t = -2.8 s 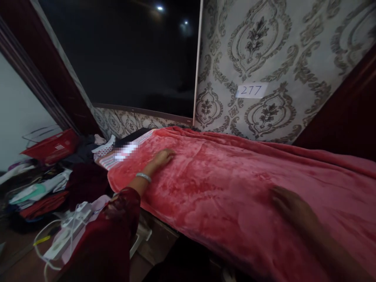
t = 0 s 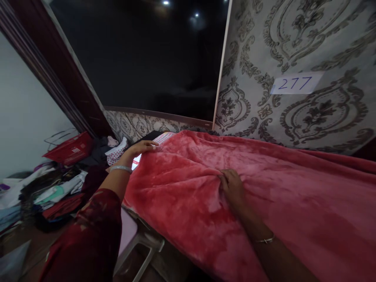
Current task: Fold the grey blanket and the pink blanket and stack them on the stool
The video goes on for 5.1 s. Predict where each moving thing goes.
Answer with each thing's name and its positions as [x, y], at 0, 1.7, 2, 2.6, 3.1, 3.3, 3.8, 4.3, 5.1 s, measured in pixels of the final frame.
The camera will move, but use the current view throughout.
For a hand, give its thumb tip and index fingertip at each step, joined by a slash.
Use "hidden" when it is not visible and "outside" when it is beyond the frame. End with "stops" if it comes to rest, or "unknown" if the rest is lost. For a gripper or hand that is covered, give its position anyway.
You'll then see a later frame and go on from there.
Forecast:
pink fleece blanket: [256, 200] outside [347, 220] [261, 214] [255, 204] [251, 207] [241, 200] [236, 204] [222, 192]
left hand: [157, 150]/[158, 147] [158, 31]/[162, 48] [168, 53]/[168, 64] [180, 137]/[178, 139] [180, 154]/[177, 157] [175, 168]/[171, 166] [155, 216]/[163, 213] [154, 228]/[155, 232] [155, 217]/[163, 217]

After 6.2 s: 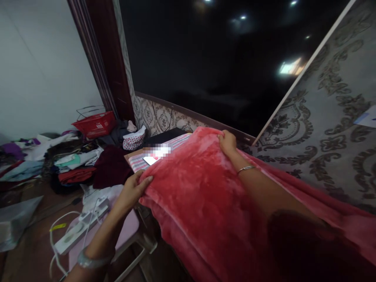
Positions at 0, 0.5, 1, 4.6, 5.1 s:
pink fleece blanket: [235, 208] [266, 226] outside outside outside
left hand: [157, 177]/[153, 176] [157, 178]/[152, 180] [163, 170]/[157, 165] outside/[372, 209] outside
right hand: [218, 138]/[217, 139] [237, 167]/[231, 158] outside unknown

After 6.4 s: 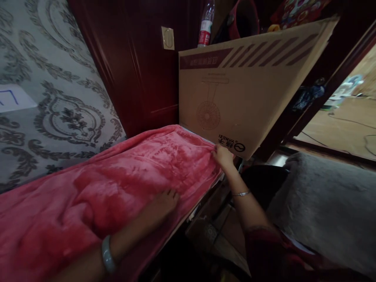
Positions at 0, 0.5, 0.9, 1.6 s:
pink fleece blanket: [103, 204] [96, 208] [91, 207] [75, 225]
left hand: [171, 204]/[177, 203] [136, 184]/[143, 184] unknown
right hand: [212, 151]/[212, 151] [202, 151]/[205, 155] [204, 165]/[204, 167] [214, 145]/[213, 144]

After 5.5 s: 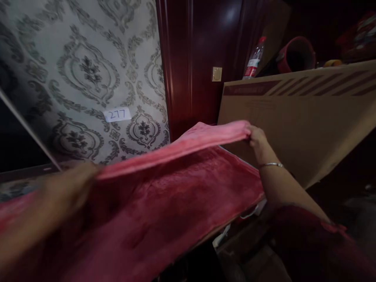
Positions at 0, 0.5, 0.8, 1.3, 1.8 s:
pink fleece blanket: [135, 204] [142, 199] [149, 192] [174, 184] [191, 181]
right hand: [241, 127]/[244, 128] [250, 168]/[252, 169] [254, 171]/[255, 175] [255, 173]/[255, 170] [261, 168]/[261, 166]

